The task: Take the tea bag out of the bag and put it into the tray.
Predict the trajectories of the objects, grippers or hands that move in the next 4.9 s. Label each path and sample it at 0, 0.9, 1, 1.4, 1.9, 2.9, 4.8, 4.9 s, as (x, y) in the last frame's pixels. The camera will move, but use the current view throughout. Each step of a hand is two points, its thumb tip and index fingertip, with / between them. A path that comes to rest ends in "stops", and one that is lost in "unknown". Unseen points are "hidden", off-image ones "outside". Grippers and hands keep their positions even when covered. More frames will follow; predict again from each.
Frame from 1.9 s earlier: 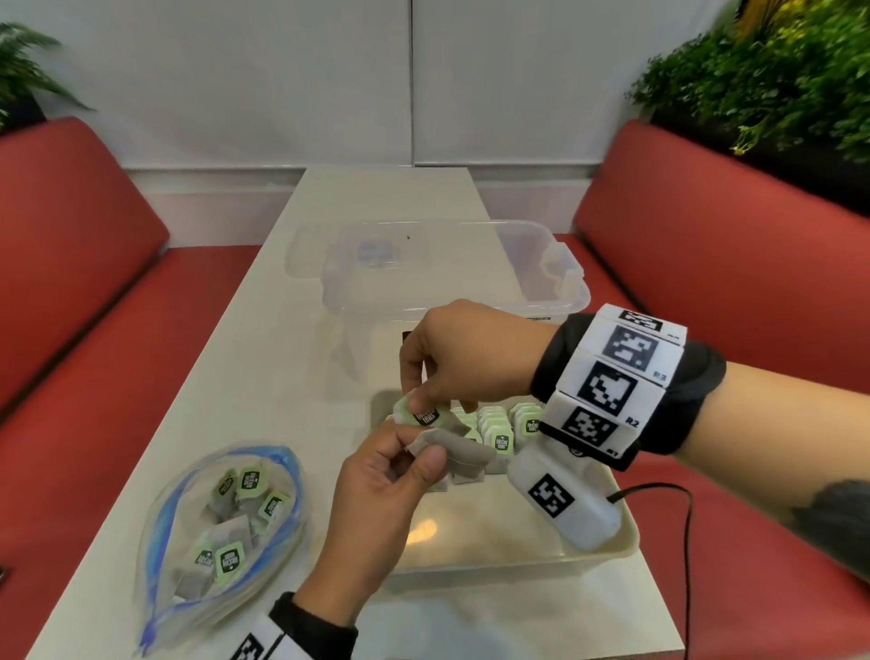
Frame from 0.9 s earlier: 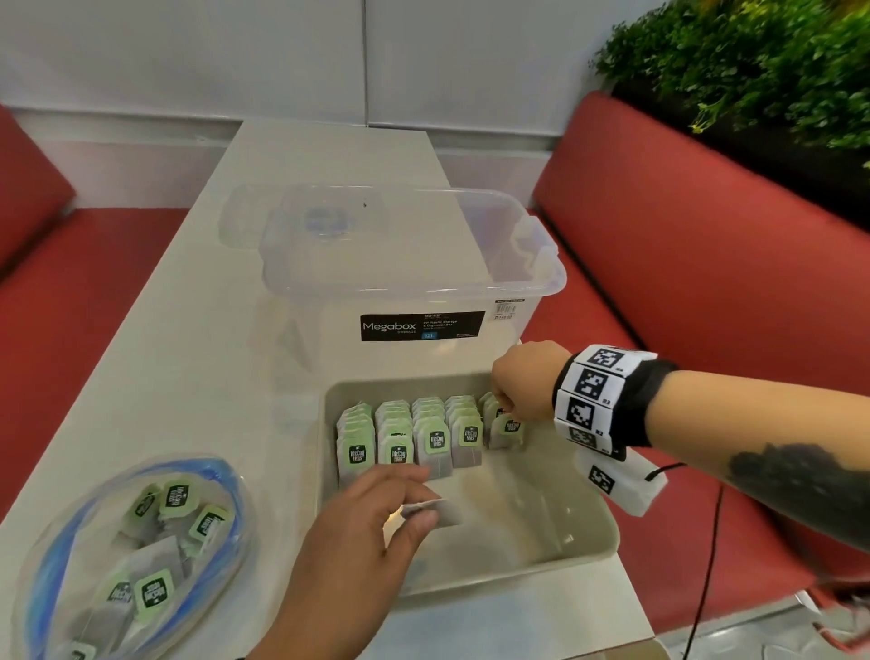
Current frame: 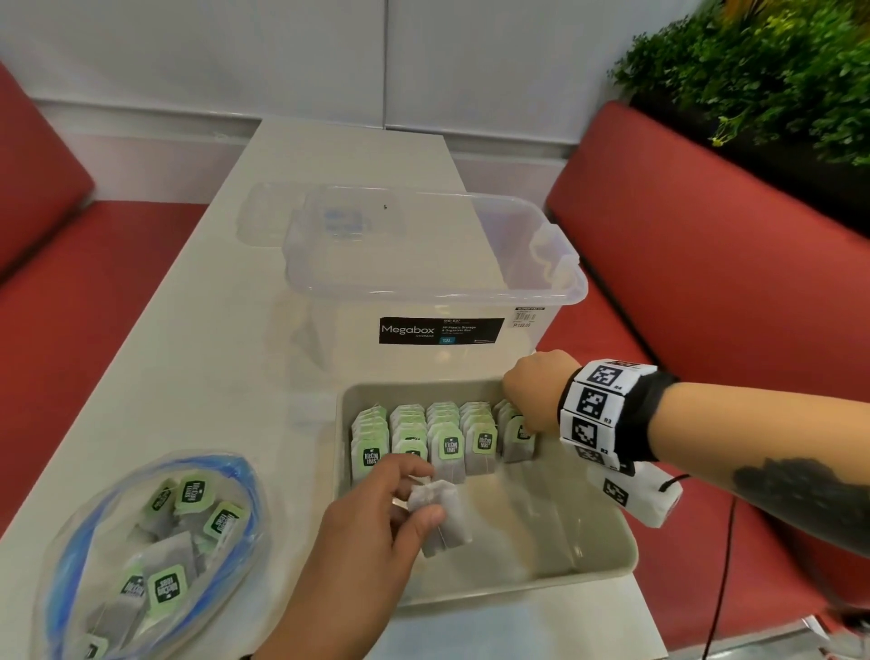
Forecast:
tea bag with green tag: (518, 438) (535, 469) (535, 469) (535, 469) (535, 469) hidden hidden hidden
tea bag with green tag: (440, 514) (446, 453) (454, 463) (459, 458) (465, 464) (526, 444) hidden hidden
left hand: (440, 511)/(443, 487) (448, 457)/(435, 415) (446, 444)/(448, 432) (453, 458)/(456, 424) (448, 460)/(438, 392) (445, 484)/(457, 456) (443, 522)/(455, 483) (425, 521)/(439, 484)
right hand: (524, 417)/(530, 404) (452, 429)/(453, 423) (454, 437)/(455, 431) (476, 439)/(469, 433) (494, 439)/(454, 421) (539, 424)/(530, 420) (532, 463)/(521, 465) (539, 464)/(522, 472)

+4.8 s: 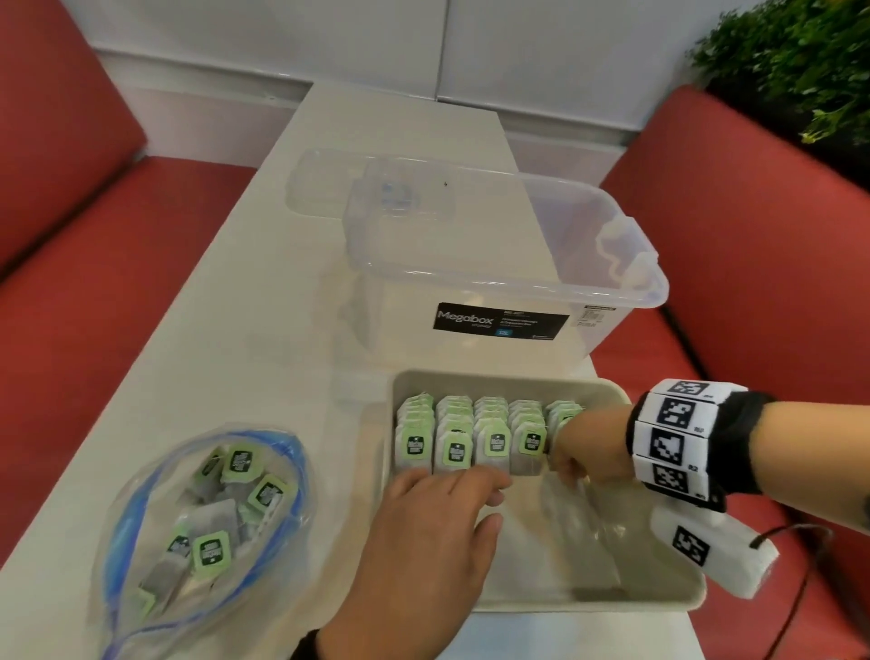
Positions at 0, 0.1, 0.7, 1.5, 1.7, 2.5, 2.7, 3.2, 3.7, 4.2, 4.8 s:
tea bag with green tag: hidden hidden hidden hidden hidden hidden hidden (191, 509) (276, 478) (433, 433) (484, 438)
tea bag with green tag: hidden hidden hidden hidden hidden hidden hidden hidden (210, 481) (318, 491) (460, 504)
tea bag with green tag: hidden hidden hidden hidden hidden (160, 525) (180, 519) (193, 465) (240, 450) (338, 518) (426, 503)
left hand: (502, 529)/(517, 490) (485, 527)/(501, 490) (148, 586)/(142, 506) (150, 598)/(150, 475) (120, 603)/(115, 482) (131, 553)/(119, 451) (135, 551)/(126, 448) (169, 478)/(223, 429) (241, 477)/(260, 425) (351, 510)/(340, 442) (462, 496)/(493, 462)
right hand: (585, 472)/(570, 471) (593, 475)/(571, 479) (187, 521)/(180, 509) (200, 535)/(216, 494) (206, 542)/(221, 496) (189, 490)/(192, 487) (214, 488)/(205, 493) (186, 525)/(195, 510) (272, 464)/(294, 449) (426, 400)/(396, 375) (458, 407)/(459, 399)

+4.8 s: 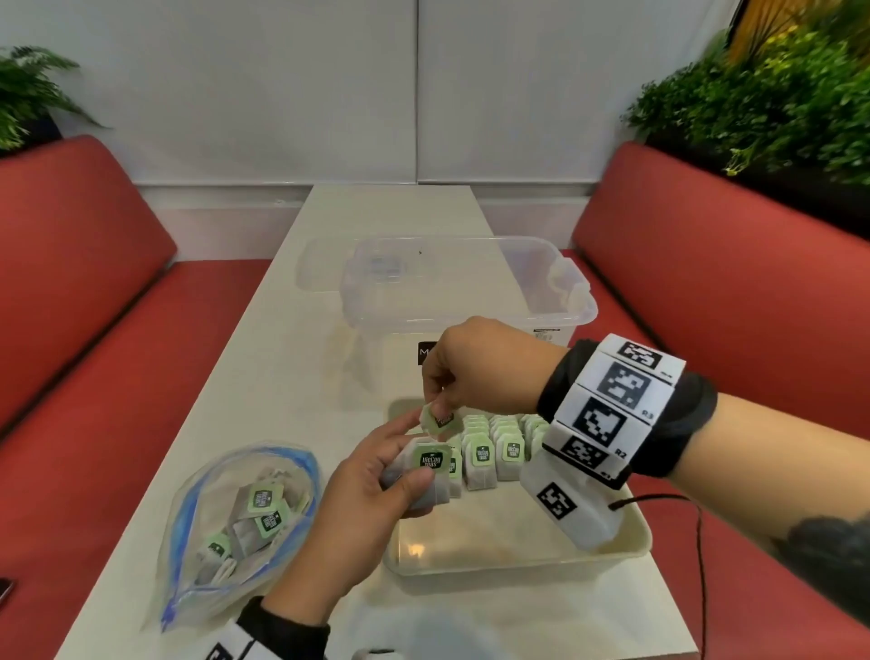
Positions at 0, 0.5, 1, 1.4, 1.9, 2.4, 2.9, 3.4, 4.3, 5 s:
tea bag with green tag: (440, 420) (499, 431) (547, 447) (548, 454) stops
tea bag with green tag: (430, 469) (474, 475) (475, 478) (473, 476) (466, 466) (470, 458) (514, 445) (517, 463) stops
tea bag with green tag: (405, 471) (451, 473) (460, 487) (457, 484) (447, 472) (436, 448) (428, 452) (447, 467) (449, 470) (433, 456)
left hand: (435, 470)/(444, 432) (474, 475)/(489, 439) (476, 492)/(495, 448) (475, 492)/(490, 449) (472, 486)/(475, 443) (455, 451)/(451, 426) (439, 444)/(445, 442) (460, 462)/(461, 469) (462, 470)/(464, 474) (445, 459)/(438, 432)
right hand: (425, 406)/(426, 401) (490, 421)/(490, 410) (560, 441)/(556, 440) (550, 436)/(550, 435) (556, 436)/(557, 428) (460, 441)/(468, 430) (505, 435)/(512, 424) (519, 442)/(517, 438) (524, 473)/(509, 476) (467, 441)/(478, 443)

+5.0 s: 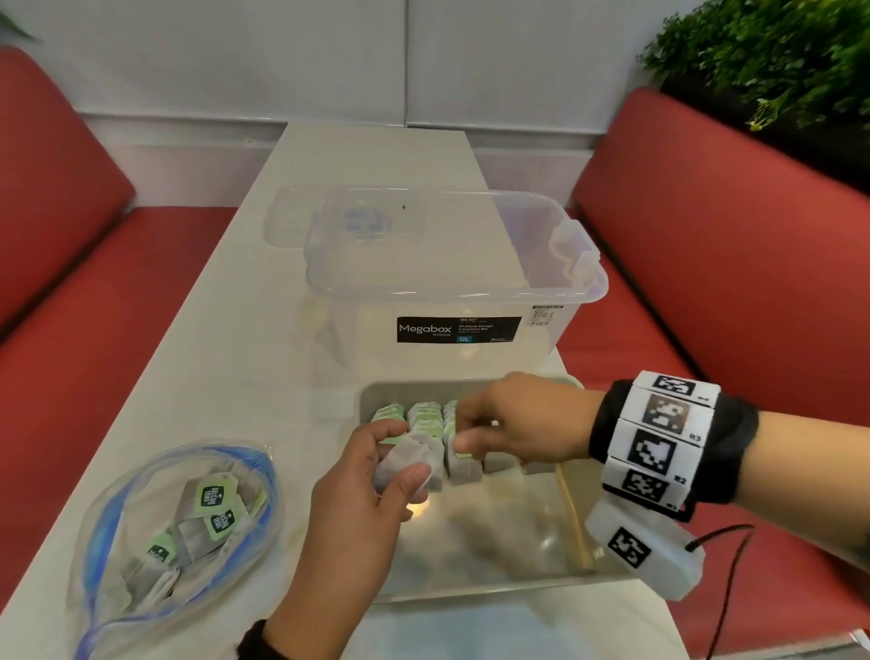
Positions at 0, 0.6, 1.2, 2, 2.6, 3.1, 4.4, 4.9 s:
tea bag with green tag: (408, 463) (422, 450) (462, 468) (464, 469) (458, 455) stops
left hand: (422, 465)/(414, 434) (420, 455)/(429, 456) (418, 474)/(420, 439) (408, 521)/(420, 478) (408, 516)/(422, 479) (402, 509)/(422, 484) unknown
right hand: (449, 442)/(462, 442) (406, 433)/(433, 433) (461, 457)/(460, 446) (473, 447)/(458, 446) (475, 478)/(477, 476) (481, 483)/(452, 483) (195, 527)/(205, 497) (194, 517)/(210, 507)

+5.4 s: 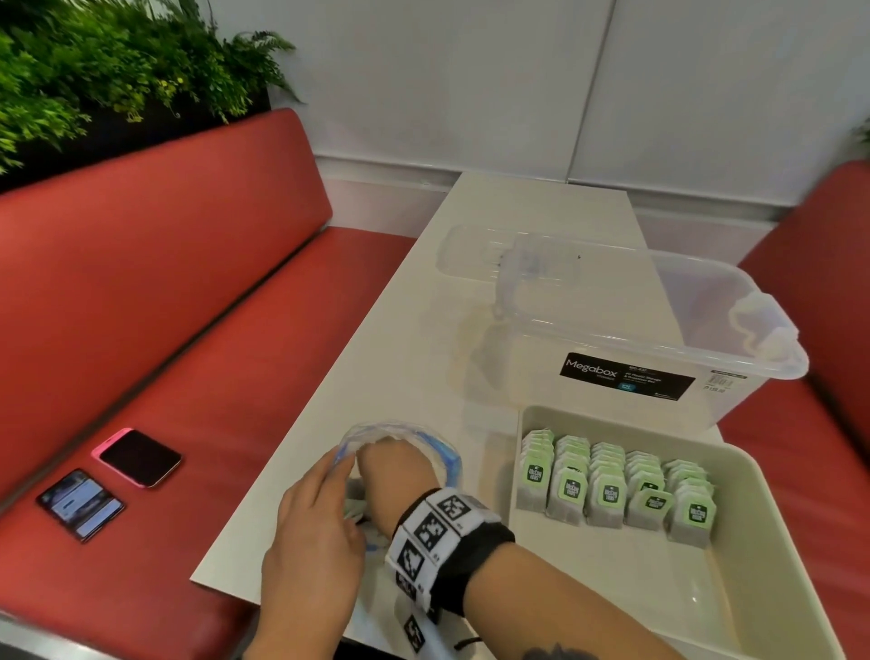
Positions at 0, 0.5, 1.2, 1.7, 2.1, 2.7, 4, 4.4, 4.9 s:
bunch of tea bags: hidden (383, 447) (440, 475) (489, 470) (504, 467) (498, 469) (518, 483) (513, 474) (515, 474)
left hand: (342, 514)/(347, 437) (347, 488)/(355, 441) (426, 451)/(443, 432) (469, 453)/(485, 435) (490, 456)/(502, 434) (483, 465)/(491, 446) (529, 487)/(520, 471) (523, 476)/(510, 451) (511, 449)/(524, 442)
right hand: (374, 473)/(372, 465) (392, 452)/(395, 423) (477, 431)/(448, 433) (526, 455)/(510, 420) (546, 432)/(543, 418) (566, 408)/(569, 411) (535, 432)/(535, 412) (524, 465)/(537, 424) (524, 468)/(540, 423)

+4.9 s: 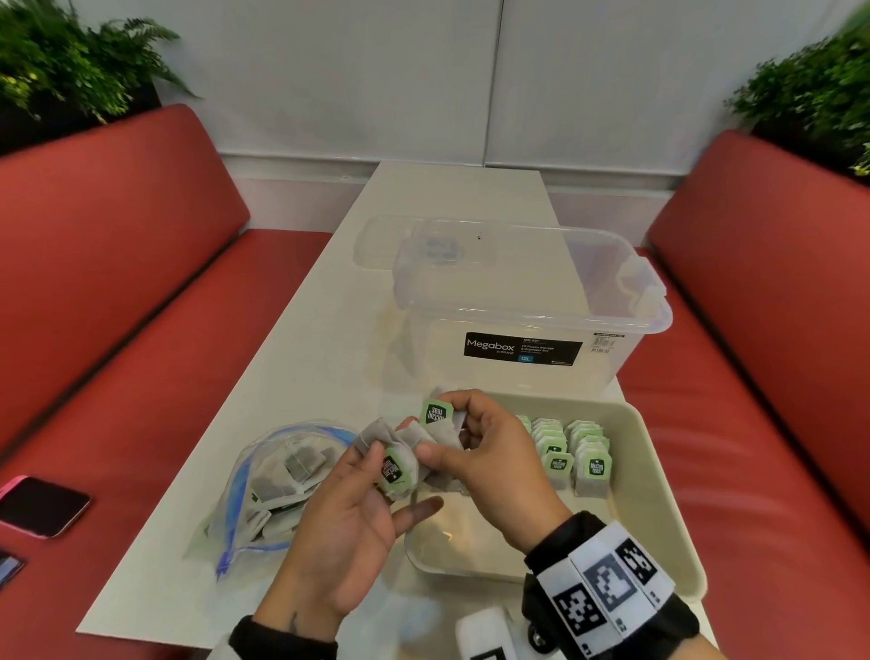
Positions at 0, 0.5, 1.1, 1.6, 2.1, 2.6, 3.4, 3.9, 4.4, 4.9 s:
bunch of tea bags: (402, 460) (411, 469) (399, 510) (402, 504) (388, 491) (347, 516) (359, 521) (366, 499) (389, 528) (384, 521)
tea bag with green tag: hidden (371, 428) (369, 429) (377, 414) (465, 370) (442, 471) (444, 463) (437, 470) stops
tea bag with green tag: hidden hidden hidden hidden hidden hidden hidden hidden (382, 503) (435, 420)
left hand: (391, 436)/(412, 426) (370, 423)/(383, 412) (389, 424)/(425, 409) (383, 436)/(412, 424) (388, 437)/(402, 416) (346, 458)/(363, 442) (361, 478)/(383, 457) (337, 442)/(380, 432) (334, 444)/(410, 443) (339, 454)/(399, 451)
right hand: (412, 452)/(427, 406) (423, 445)/(424, 406) (390, 474)/(386, 441) (388, 393)/(392, 395) (449, 341)/(450, 345) (448, 456)/(444, 454) (461, 483)/(447, 497) (415, 441)/(413, 440) (365, 483)/(359, 484) (442, 389)/(441, 400)

